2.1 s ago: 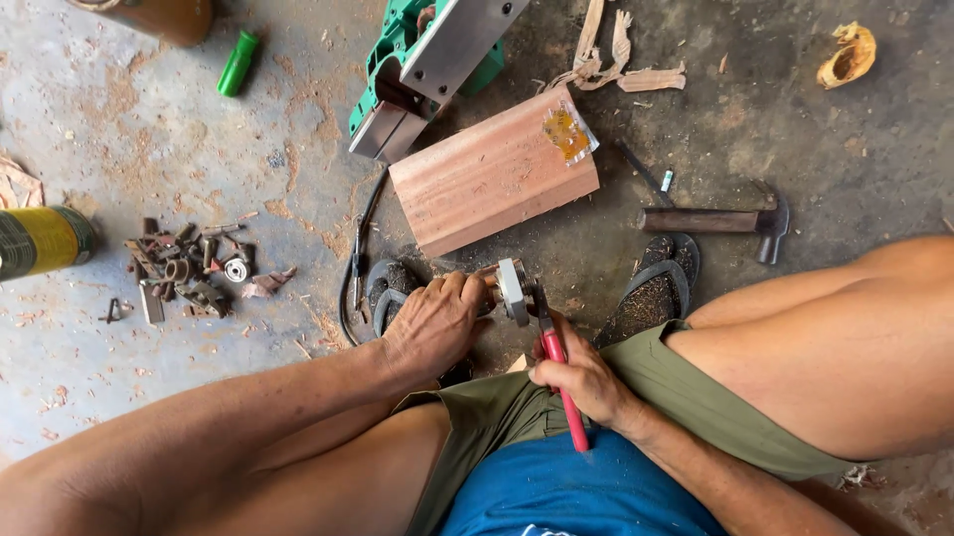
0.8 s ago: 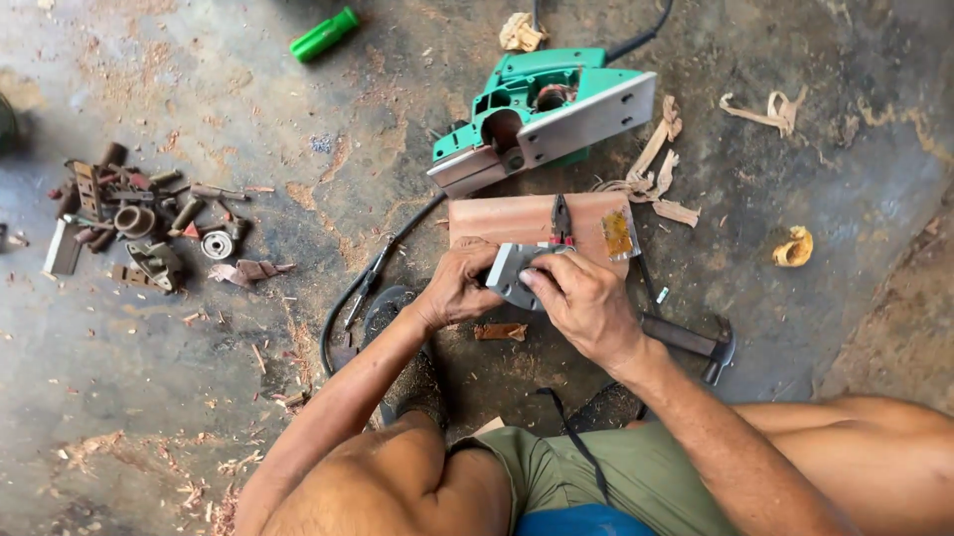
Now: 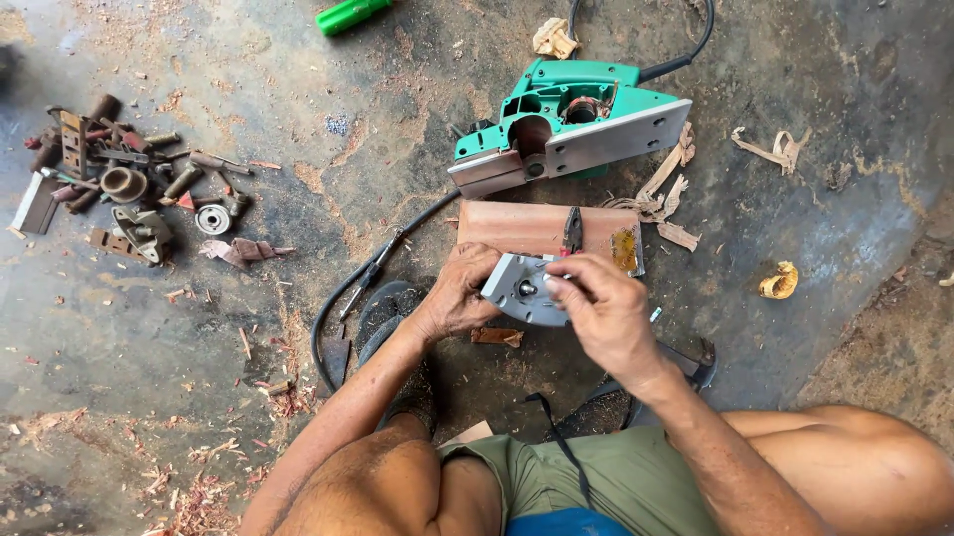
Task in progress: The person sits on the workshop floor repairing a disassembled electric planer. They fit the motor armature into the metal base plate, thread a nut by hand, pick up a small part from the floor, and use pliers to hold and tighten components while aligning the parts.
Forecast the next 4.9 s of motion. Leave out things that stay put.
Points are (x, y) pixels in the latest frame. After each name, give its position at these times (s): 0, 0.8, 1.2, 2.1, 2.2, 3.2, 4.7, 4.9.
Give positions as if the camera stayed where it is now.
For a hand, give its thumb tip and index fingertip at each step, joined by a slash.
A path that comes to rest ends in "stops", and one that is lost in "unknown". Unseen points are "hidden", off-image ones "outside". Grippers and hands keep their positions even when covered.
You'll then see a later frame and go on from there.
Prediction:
grey metal plate with motor armature: (526, 290) (506, 266) (525, 279) (537, 282) (538, 280) (528, 295) (538, 298) (543, 297)
small silver pulley nut: (553, 277) (580, 243) (601, 270) (622, 271) (623, 271) (619, 284) (658, 273) (649, 274)
left hand: (511, 302)/(513, 272) (483, 271)/(489, 262) (506, 286)/(511, 267) (516, 290)/(520, 272) (522, 299)/(520, 275) (518, 317)/(513, 265) (529, 319)/(527, 268) (528, 318)/(522, 259)
right hand: (549, 288)/(548, 272) (592, 250)/(580, 242) (620, 279)/(606, 266) (637, 276)/(612, 259) (638, 277)/(615, 261) (636, 292)/(620, 273) (644, 282)/(660, 256) (657, 279)/(657, 256)

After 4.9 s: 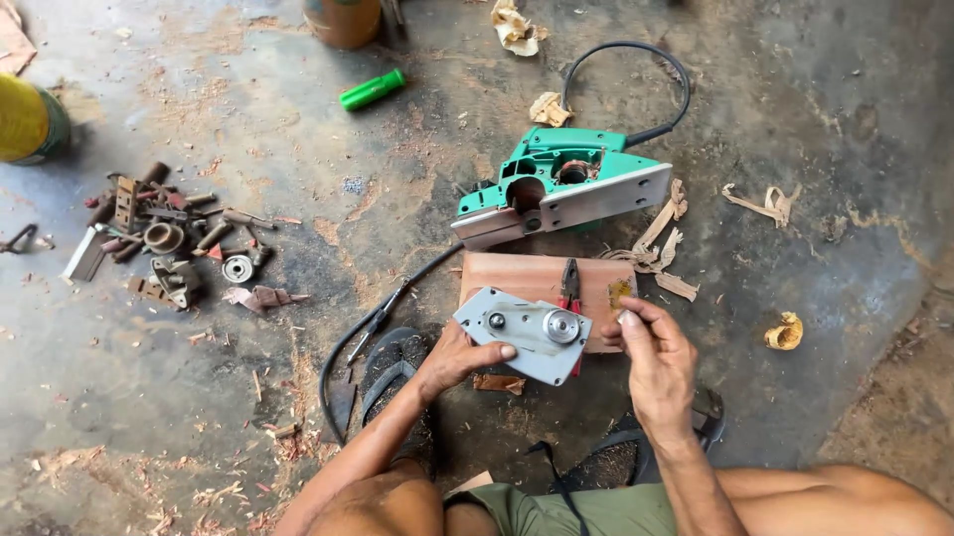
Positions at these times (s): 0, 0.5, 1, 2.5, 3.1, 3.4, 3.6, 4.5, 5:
grey metal plate with motor armature: (523, 333) (524, 316) (522, 314) (550, 310) (557, 307) (557, 307) (555, 308) (558, 312) (557, 315)
small silver pulley nut: (619, 314) hidden hidden hidden hidden hidden hidden (579, 309) (580, 312)
left hand: (509, 351)/(505, 299) (536, 344)/(517, 293) (547, 348)/(524, 291) (519, 339)/(533, 308) (528, 336)/(536, 298) (530, 335)/(536, 297) (528, 334)/(537, 297) (529, 324)/(538, 303) (534, 345)/(523, 308)
right hand: (625, 318)/(625, 299) (540, 337)/(544, 307) (532, 321)/(537, 307) (570, 308)/(569, 298) (582, 297)/(580, 291) (576, 299)/(575, 288) (576, 303)/(572, 291) (587, 307)/(578, 296) (590, 307)/(581, 301)

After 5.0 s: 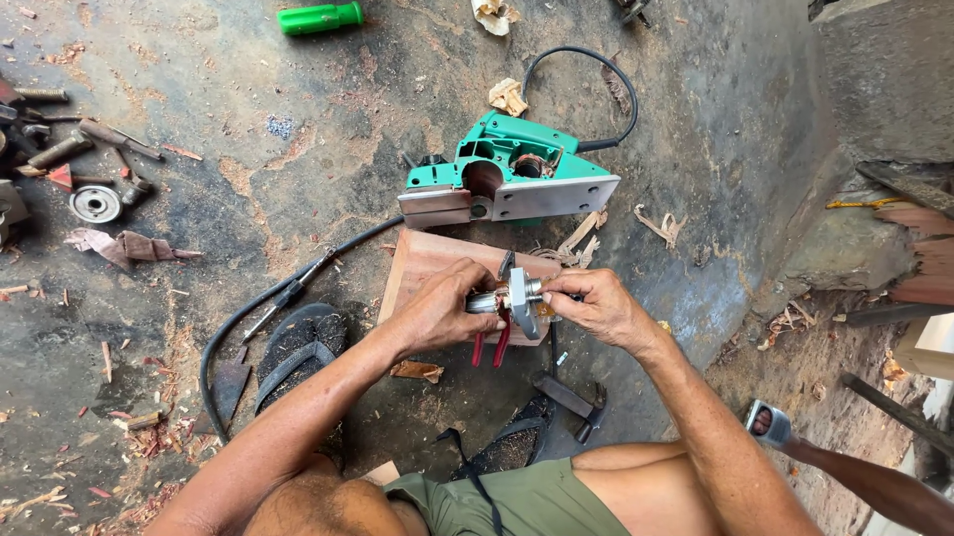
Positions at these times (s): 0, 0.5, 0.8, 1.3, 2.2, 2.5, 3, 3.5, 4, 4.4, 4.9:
left hand: (498, 327)/(489, 290) (501, 314)/(500, 288) (500, 304)/(501, 285) (496, 322)/(491, 299) (487, 299)/(490, 294) (496, 318)/(495, 293) (488, 295)/(497, 291) (487, 286)/(491, 294) (493, 296)/(491, 293) (497, 311)/(500, 296) (497, 301)/(490, 298)

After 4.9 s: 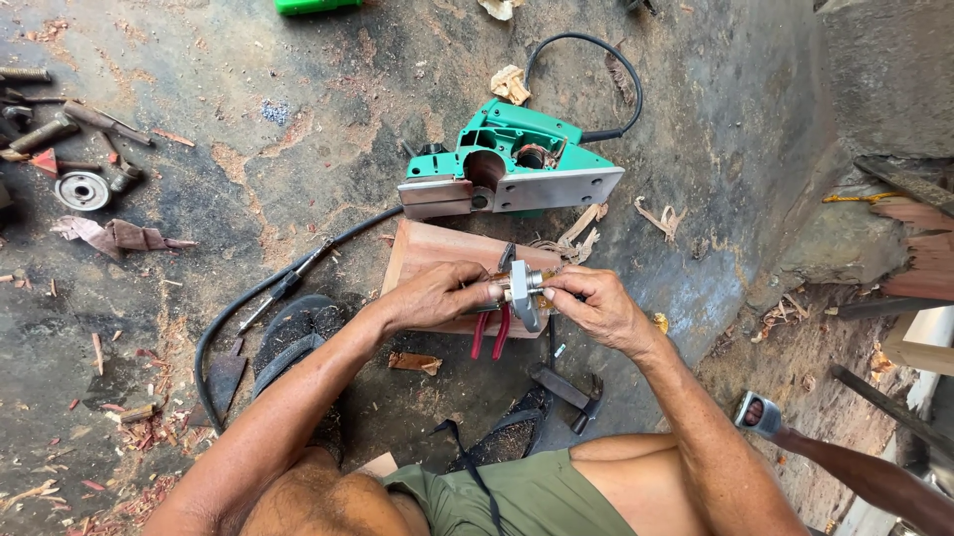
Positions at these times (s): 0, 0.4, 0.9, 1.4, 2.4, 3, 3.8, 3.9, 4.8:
small silver pulley nut: (541, 293) (542, 291) (542, 292) (546, 288) hidden (548, 274) (548, 270) (550, 267) (534, 275)
left hand: (496, 294)/(489, 291) (493, 302)/(495, 287) (501, 300)/(486, 281) (493, 302)/(491, 282) (473, 311)/(482, 273) (470, 304)/(480, 267) (471, 307)/(483, 273) (472, 308)/(484, 273) (481, 309)/(492, 267)
right hand: (551, 293)/(543, 288) (552, 293)/(545, 289) (552, 294)/(545, 288) (554, 290)/(547, 286) (573, 290)/(572, 277) (561, 274)/(549, 253) (563, 271)/(558, 258) (563, 270)/(551, 247) (546, 279)/(540, 271)

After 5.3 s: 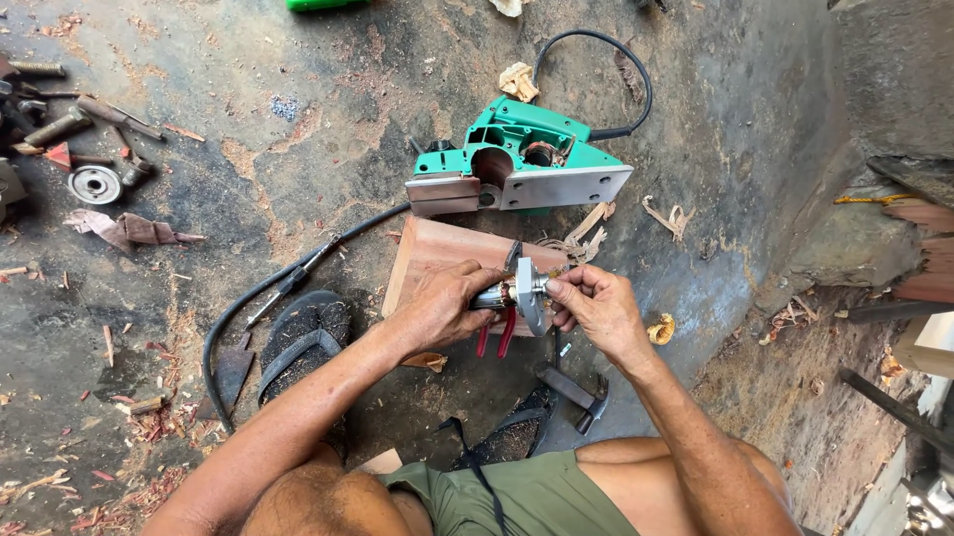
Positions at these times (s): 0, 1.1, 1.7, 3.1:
right hand: (555, 286)/(550, 288) (554, 304)/(548, 282) (554, 297)/(549, 286) (556, 306)/(551, 290)

